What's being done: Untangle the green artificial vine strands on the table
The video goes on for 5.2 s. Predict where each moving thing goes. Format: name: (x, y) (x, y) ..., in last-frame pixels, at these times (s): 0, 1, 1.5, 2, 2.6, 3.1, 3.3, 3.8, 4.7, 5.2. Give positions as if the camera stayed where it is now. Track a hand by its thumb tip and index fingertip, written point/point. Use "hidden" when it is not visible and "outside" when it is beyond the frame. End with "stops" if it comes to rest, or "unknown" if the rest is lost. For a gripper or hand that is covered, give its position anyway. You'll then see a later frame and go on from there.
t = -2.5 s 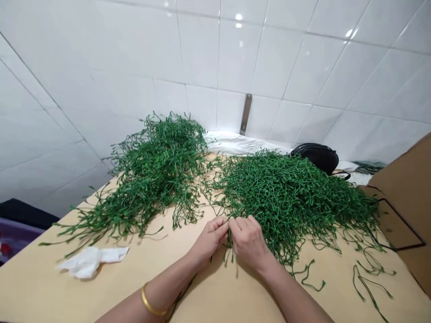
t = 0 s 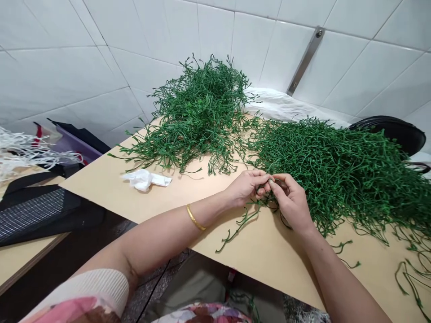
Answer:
green artificial vine strand: (251, 210) (255, 207) (247, 205) (250, 206) (248, 192) (238, 188) (234, 186) (237, 190) (239, 192) (239, 195)
left hand: (273, 177)/(269, 181) (283, 191)/(270, 195) (271, 176)/(270, 181) (274, 171)/(270, 179) (275, 161)/(272, 169) (256, 160)/(252, 156) (254, 159)/(249, 153) (254, 150)/(252, 154) (268, 168)/(265, 167) (269, 170)/(259, 172)
right hand: (272, 183)/(270, 180) (282, 195)/(285, 207) (302, 176)/(296, 184) (313, 164)/(309, 155) (288, 171)/(286, 180) (262, 187)/(257, 180) (244, 200)/(238, 190) (270, 182)/(265, 183) (276, 176)/(273, 170) (264, 182)/(262, 177)

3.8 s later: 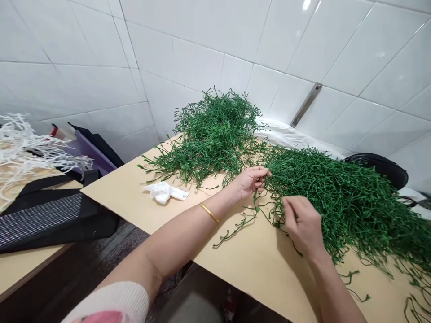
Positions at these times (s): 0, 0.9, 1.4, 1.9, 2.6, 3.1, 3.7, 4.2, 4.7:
green artificial vine strand: (253, 208) (254, 210) (254, 213) (252, 216) (247, 215) (247, 216) stops
left hand: (271, 173)/(268, 176) (282, 190)/(279, 188) (282, 192)/(273, 193) (281, 197)/(278, 197) (278, 197)/(278, 198) (276, 197)/(274, 201) (278, 200)/(276, 203) stops
right hand: (284, 203)/(279, 203) (289, 198)/(286, 192) (278, 202)/(275, 198) (279, 202)/(276, 191) (282, 201)/(276, 192) (280, 202)/(274, 190) (280, 201)/(274, 196) (281, 199)/(273, 191) (281, 199)/(273, 196)

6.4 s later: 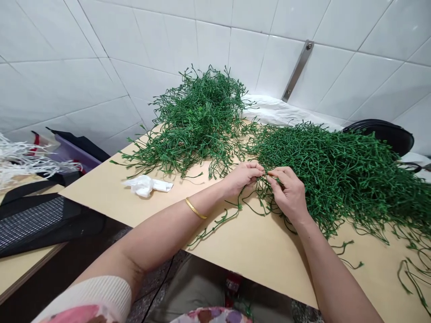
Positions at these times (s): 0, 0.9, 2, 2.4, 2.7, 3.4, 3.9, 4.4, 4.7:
left hand: (265, 175)/(263, 173) (270, 177)/(269, 180) (272, 175)/(273, 178) (266, 163)/(266, 169) (269, 163)/(268, 172) (265, 179)/(263, 179) (267, 185)/(265, 184) stops
right hand: (271, 178)/(266, 175) (277, 175)/(272, 178) (296, 165)/(296, 185) (291, 169)/(290, 163) (273, 177)/(265, 176) (270, 180)/(267, 181) (268, 181)/(267, 188) (265, 180)/(266, 186) (269, 180)/(265, 184)

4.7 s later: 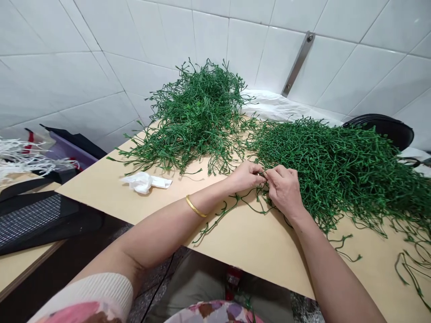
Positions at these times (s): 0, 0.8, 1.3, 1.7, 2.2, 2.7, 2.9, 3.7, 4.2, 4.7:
left hand: (266, 182)/(263, 183) (266, 172)/(259, 169) (266, 173)/(260, 173) (267, 174)/(264, 176) (268, 175)/(266, 180) (272, 173)/(266, 177) (274, 176)/(268, 180) (264, 162)/(262, 164) (268, 166)/(268, 169) (270, 175)/(263, 174)
right hand: (268, 176)/(264, 180) (296, 164)/(292, 164) (269, 176)/(264, 172) (272, 176)/(266, 171) (271, 174)/(263, 174) (270, 174)/(267, 177) (273, 174)/(272, 183) (282, 168)/(278, 172) (267, 175)/(263, 178) (272, 174)/(271, 177)

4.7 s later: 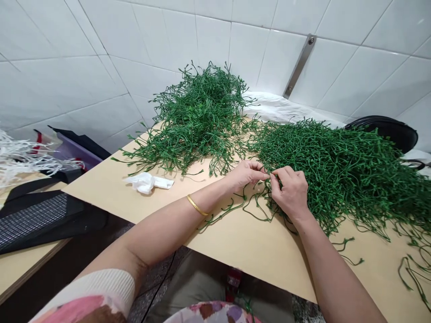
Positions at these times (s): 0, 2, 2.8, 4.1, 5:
left hand: (271, 176)/(264, 175) (272, 167)/(265, 173) (269, 168)/(264, 174) (278, 176)/(262, 178) (258, 148)/(258, 152)
right hand: (272, 175)/(272, 178) (291, 164)/(287, 171) (268, 176)/(266, 174) (271, 174)/(268, 180) (263, 187)/(263, 179)

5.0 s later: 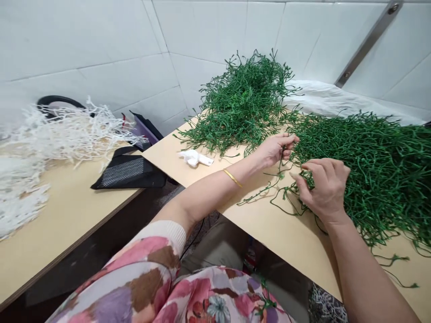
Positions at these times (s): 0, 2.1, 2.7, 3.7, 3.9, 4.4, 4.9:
green artificial vine strand: (276, 179) (296, 155) (250, 124) hidden hidden hidden hidden
left hand: (298, 137)/(298, 141) (331, 105)/(330, 101) (257, 90)/(254, 94) unknown
right hand: (297, 177)/(298, 168) (282, 181)/(278, 179) (280, 180)/(277, 181) (276, 186)/(276, 186) (263, 199)/(270, 189) (297, 171)/(301, 167) (308, 169)/(308, 157)

